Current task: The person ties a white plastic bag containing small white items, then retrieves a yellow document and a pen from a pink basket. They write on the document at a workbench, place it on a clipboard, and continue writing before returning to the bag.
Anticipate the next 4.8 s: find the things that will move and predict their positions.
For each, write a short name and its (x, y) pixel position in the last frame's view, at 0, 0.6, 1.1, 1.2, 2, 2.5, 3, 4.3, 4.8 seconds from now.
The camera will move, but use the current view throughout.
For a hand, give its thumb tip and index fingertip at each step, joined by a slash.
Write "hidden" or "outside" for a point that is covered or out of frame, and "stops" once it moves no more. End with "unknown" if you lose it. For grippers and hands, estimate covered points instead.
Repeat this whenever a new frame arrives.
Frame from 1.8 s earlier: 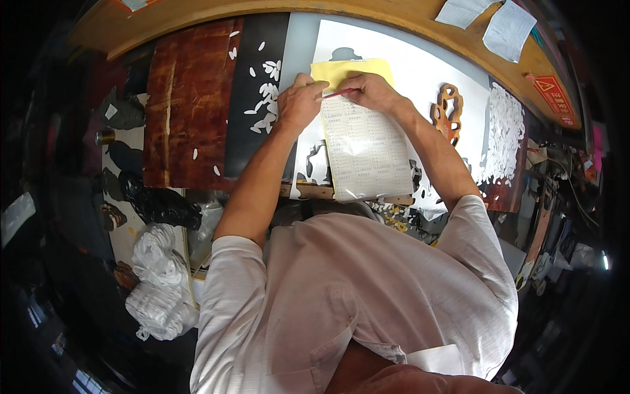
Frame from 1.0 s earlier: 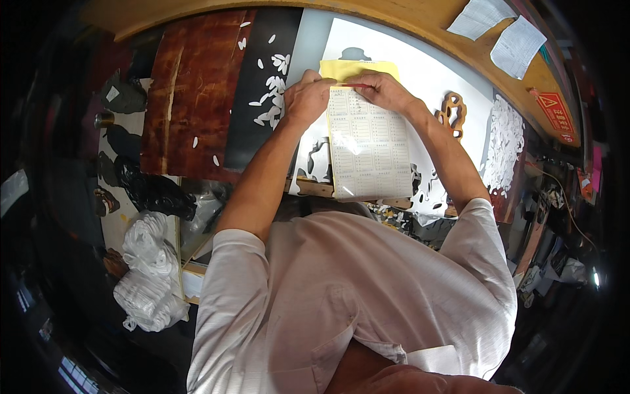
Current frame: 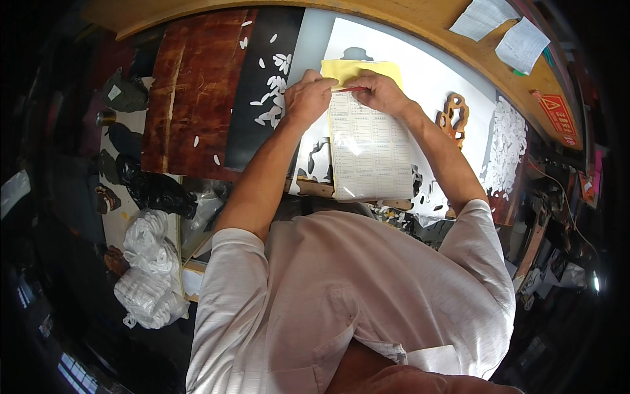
red pen: (349, 90) (405, 120) (375, 106) (310, 121) (131, 211) (125, 200) (153, 178) (206, 195) (200, 195)
small white plastic bag: (151, 241) (151, 241) (151, 241) (151, 241) (152, 246) (159, 235) (159, 237) (164, 233) (170, 228)
white paper slip: hidden (383, 119) (353, 125) (295, 149) (185, 207) (154, 227) hidden hidden hidden
left hand: (327, 88)/(334, 83) (330, 90)/(332, 86) (281, 120)/(276, 105) (251, 159)/(244, 149) (162, 251)/(152, 248) (177, 235)/(166, 229) (175, 246)/(169, 243) (139, 260)/(140, 255) (141, 245)/(139, 248)
right hand: (356, 92)/(349, 87) (402, 127)/(401, 121) (366, 116)/(363, 111) (299, 137)/(294, 129) (132, 220)/(129, 221) (137, 220)/(137, 222) (154, 201)/(156, 201) (198, 213)/(204, 214) (193, 211)/(198, 213)

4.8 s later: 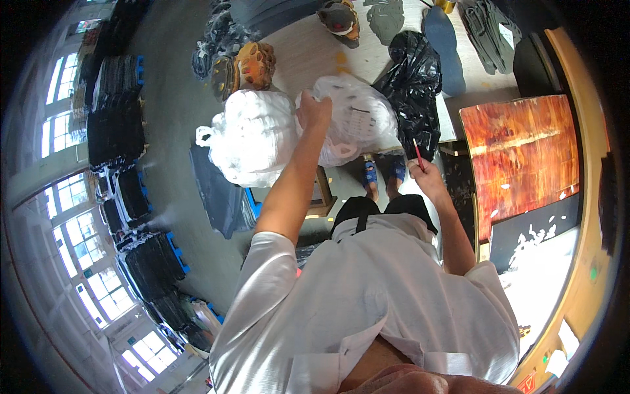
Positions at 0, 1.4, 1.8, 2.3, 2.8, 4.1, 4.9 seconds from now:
red pen: (419, 157) (339, 191) (308, 193) stops
small white plastic bag: (350, 118) (279, 254) (258, 280) (252, 264) (234, 245) (214, 178) (245, 104)
large white plastic bag: (251, 136) (251, 136) (251, 136) (251, 140) (254, 142) (209, 114) (250, 80)
left hand: (323, 99)/(311, 93) (276, 289)/(281, 285) (258, 301)/(260, 296) (242, 292)/(244, 288) (225, 270)/(227, 267) (202, 186)/(206, 187) (237, 112)/(240, 110)
right hand: (410, 164)/(408, 168) (332, 205)/(330, 200) (262, 194)/(263, 180) (227, 124)/(228, 104) (208, 98)/(213, 85) (198, 114)/(198, 117) (241, 89)/(238, 82)

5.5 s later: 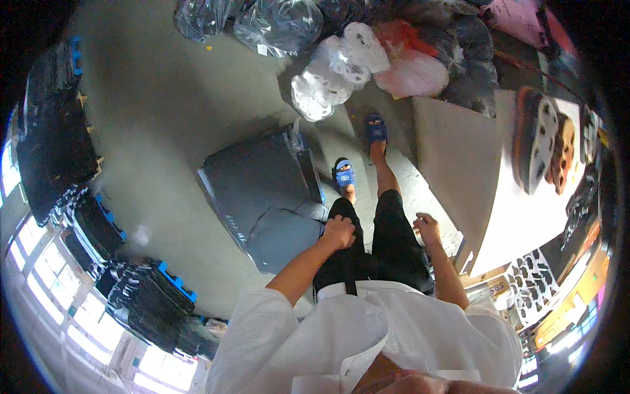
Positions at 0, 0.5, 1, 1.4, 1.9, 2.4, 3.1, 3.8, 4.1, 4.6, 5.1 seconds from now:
left hand: (352, 234)/(349, 229) (350, 253)/(349, 248) (360, 254)/(358, 248) (379, 274)/(381, 268) (391, 272)/(392, 263) (419, 289)/(418, 287) (446, 307)/(443, 304) (477, 294)/(475, 289) (509, 273)/(506, 267) (517, 227)/(517, 228) (526, 229)/(525, 226)
right hand: (416, 220)/(415, 216) (393, 281)/(393, 276) (397, 305)/(395, 301) (380, 316)/(378, 316) (412, 307)/(411, 303) (425, 300)/(424, 298) (425, 307)/(423, 305) (441, 310)/(441, 308) (473, 305)/(471, 303) (461, 291)/(461, 289) (466, 285)/(466, 281)

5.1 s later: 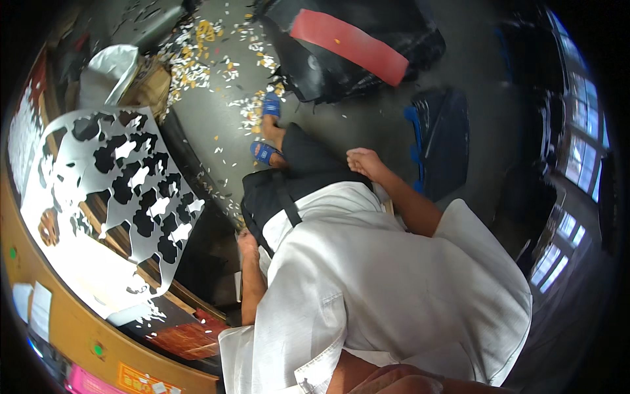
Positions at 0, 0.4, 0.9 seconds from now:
left hand: (247, 226)/(253, 226) (246, 222)/(251, 224) (236, 174)/(241, 179)
right hand: (350, 154)/(347, 154) (357, 154)/(358, 158) (365, 131)/(359, 132)

